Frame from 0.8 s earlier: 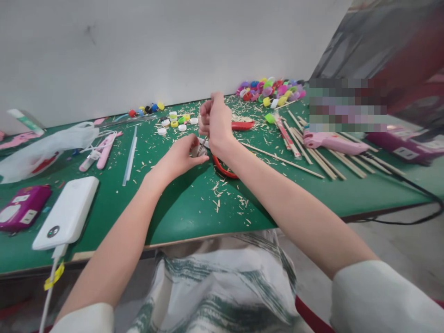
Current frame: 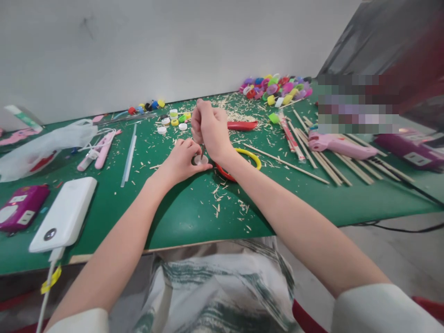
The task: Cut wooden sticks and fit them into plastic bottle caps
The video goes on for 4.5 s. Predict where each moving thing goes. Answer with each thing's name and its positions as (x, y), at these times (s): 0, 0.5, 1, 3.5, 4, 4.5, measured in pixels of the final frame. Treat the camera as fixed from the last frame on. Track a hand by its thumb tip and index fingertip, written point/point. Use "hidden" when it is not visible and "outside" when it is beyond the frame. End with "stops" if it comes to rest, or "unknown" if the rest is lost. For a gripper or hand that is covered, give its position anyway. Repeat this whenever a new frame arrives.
left hand: (209, 165)/(202, 158) (213, 167)/(210, 150) (210, 170)/(205, 159) (197, 132)/(191, 144) unknown
right hand: (197, 82)/(202, 125) (198, 111)/(204, 121) (192, 126)/(198, 133) (157, 130)/(169, 149) (160, 125)/(169, 148) (169, 112)/(171, 143)

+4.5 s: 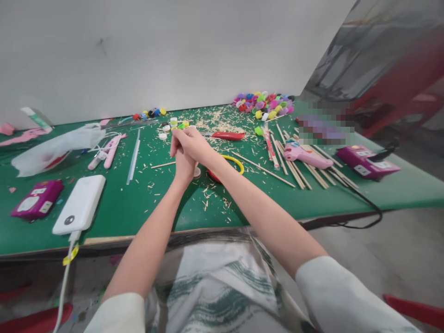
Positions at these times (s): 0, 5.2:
red utility knife: (228, 136) (222, 129)
right hand: (172, 127)/(172, 151) (218, 134)/(218, 131)

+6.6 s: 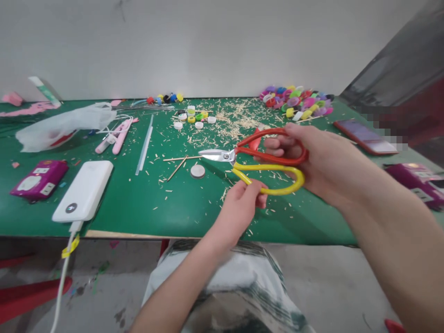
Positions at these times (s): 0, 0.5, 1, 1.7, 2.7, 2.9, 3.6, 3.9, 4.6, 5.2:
red and yellow scissors: (248, 162) (260, 163) (230, 157) (229, 157) (226, 148) (224, 147) (230, 166) (233, 163) (231, 151) (222, 149)
white bottle cap: (198, 170) (198, 170) (198, 170) (198, 170) (198, 170) (198, 170) (198, 170) (198, 170) (189, 169) (189, 169)
left hand: (258, 182)/(263, 191) (267, 192)/(266, 205) (250, 187)/(252, 196) (254, 180)/(255, 191) (246, 175)/(251, 184) (244, 174)/(249, 183) (236, 177)/(241, 181) (245, 177)/(245, 191) (194, 174)/(188, 166) (189, 168)/(182, 162)
right hand: (281, 125)/(284, 139) (304, 113)/(302, 128) (250, 104)/(244, 122) (243, 96)/(236, 120) unknown

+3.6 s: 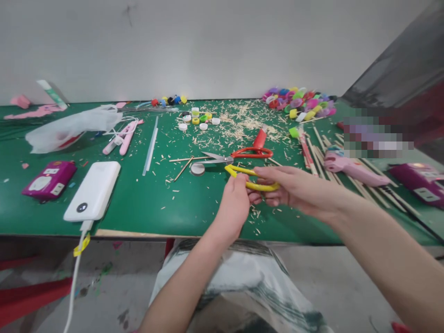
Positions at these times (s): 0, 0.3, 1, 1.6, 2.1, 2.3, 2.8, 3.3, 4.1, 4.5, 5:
red and yellow scissors: (237, 165) (240, 162) (239, 150) (230, 149) (212, 145) (208, 141) (194, 139) (203, 138) (202, 139) (204, 140) (208, 140)
left hand: (243, 176)/(248, 180) (252, 175)/(253, 190) (200, 173)/(193, 166) (196, 167)/(188, 161) (221, 56)/(218, 93) (195, 57)/(200, 95) (149, 63)/(165, 104) (174, 59)/(186, 95) (174, 64)/(184, 96) (177, 65)/(187, 97) (188, 68)/(193, 98)
right hand: (247, 169)/(248, 180) (240, 169)/(248, 185) (249, 168)/(262, 183) (246, 165)/(260, 176) unknown

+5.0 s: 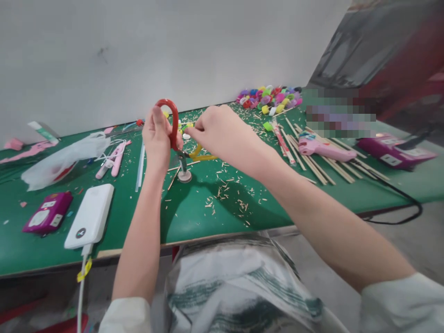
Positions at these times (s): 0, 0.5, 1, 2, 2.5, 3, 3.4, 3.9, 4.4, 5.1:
red and yellow scissors: (184, 152) (208, 144) (225, 138) (214, 151) (197, 164) (193, 155) (192, 152) (248, 104) (228, 135) (223, 137)
white bottle cap: (185, 176) (188, 180) (191, 184) (180, 181) (162, 173) (144, 166) (139, 166) (144, 158) (161, 172) (158, 179)
left hand: (153, 98)/(166, 119) (194, 162)/(179, 160) (183, 171)/(190, 178) (167, 167)/(179, 178) unknown

